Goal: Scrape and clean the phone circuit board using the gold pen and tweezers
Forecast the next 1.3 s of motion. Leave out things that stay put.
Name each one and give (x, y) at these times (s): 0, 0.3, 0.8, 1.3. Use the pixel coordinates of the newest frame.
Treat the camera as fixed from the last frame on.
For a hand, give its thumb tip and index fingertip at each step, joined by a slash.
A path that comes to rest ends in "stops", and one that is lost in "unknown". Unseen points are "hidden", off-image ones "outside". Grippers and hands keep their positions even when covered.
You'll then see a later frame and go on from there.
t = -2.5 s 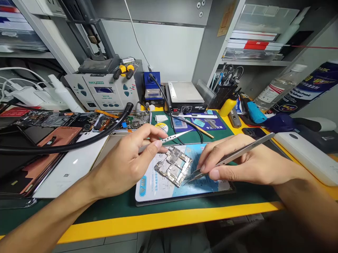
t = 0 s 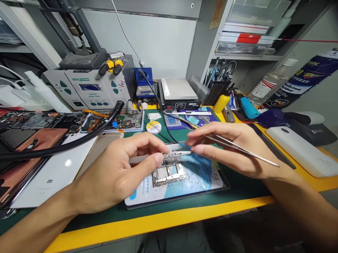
perforated straight steel tweezers: (161, 156) (164, 158) (170, 164) (170, 166)
perforated fine-tipped steel tweezers: (232, 145) (230, 148) (228, 157) (230, 161)
left hand: (165, 157)/(168, 157) (166, 159)/(170, 160) (155, 169)/(171, 161) (146, 171)/(168, 167)
right hand: (193, 148)/(187, 139) (193, 155)/(189, 151) (196, 164)/(192, 160) (199, 160)/(194, 164)

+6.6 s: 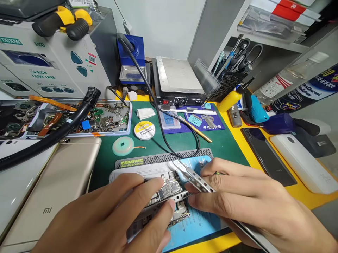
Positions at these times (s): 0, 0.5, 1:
perforated fine-tipped steel tweezers: (224, 211) (276, 175) (262, 209)
right hand: (220, 223)/(194, 207) (233, 180)/(218, 156) (224, 202)/(223, 212)

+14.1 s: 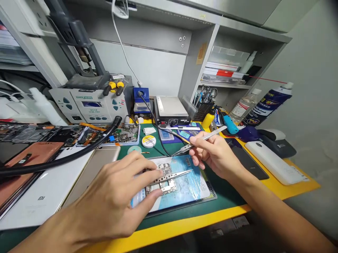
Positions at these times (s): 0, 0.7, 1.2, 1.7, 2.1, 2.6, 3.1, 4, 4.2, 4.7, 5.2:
perforated straight steel tweezers: (163, 179) (163, 181) (163, 181) (163, 181) (163, 181) (163, 181) (163, 181) (163, 181) (163, 181) (160, 182) (157, 164)
perforated fine-tipped steel tweezers: (201, 141) (202, 150) (201, 152) (207, 143) (207, 144) (210, 153) (227, 161) (223, 109) (161, 69) (126, 116) (120, 120)
left hand: (154, 186)/(163, 180) (164, 168)/(164, 173) (159, 166)/(158, 173) (158, 164)/(159, 169) (158, 163)/(159, 169) (150, 153)/(149, 158) (172, 164)/(163, 172) (209, 131)/(203, 130) (166, 99)/(158, 102) (137, 119)/(137, 118) (128, 116)/(131, 116)
right hand: (188, 139)/(196, 146) (188, 153)/(192, 156) (187, 153)/(190, 158) (196, 142)/(197, 148) (195, 138)/(202, 150) (206, 153)/(208, 156) (222, 161)/(220, 164) (222, 144)/(209, 136) (190, 173)/(190, 165) (180, 182)/(182, 178) (178, 165)/(176, 163)

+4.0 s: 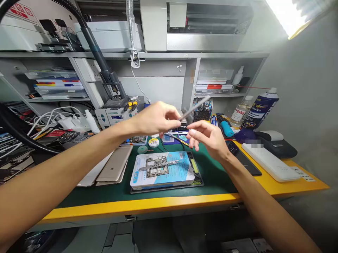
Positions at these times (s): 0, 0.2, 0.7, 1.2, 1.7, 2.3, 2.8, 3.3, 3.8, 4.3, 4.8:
perforated straight steel tweezers: (159, 165) (159, 165) (156, 165) (155, 153) stops
perforated fine-tipped steel tweezers: (190, 112) (151, 94) (136, 121) (133, 124) (134, 125) (130, 126) (147, 132) (143, 131) (140, 130) (141, 133) (144, 134)
left hand: (183, 126)/(180, 126) (155, 108)/(151, 110) (142, 123)/(144, 123) (137, 120)/(140, 122) (140, 125)/(141, 126) (139, 125)/(135, 136) (158, 135)/(152, 145) (156, 132)/(152, 142) (148, 130)/(146, 138) (146, 129)/(145, 138) (149, 132)/(147, 144)
right hand: (186, 131)/(187, 131) (174, 156)/(177, 153) (170, 164)/(173, 164) (169, 154)/(169, 153) (168, 154)/(165, 154) (168, 152)/(165, 150) (161, 155)/(160, 156) (168, 150)/(168, 152) (169, 147)/(170, 149) (165, 150)/(165, 150) (168, 148)/(167, 150)

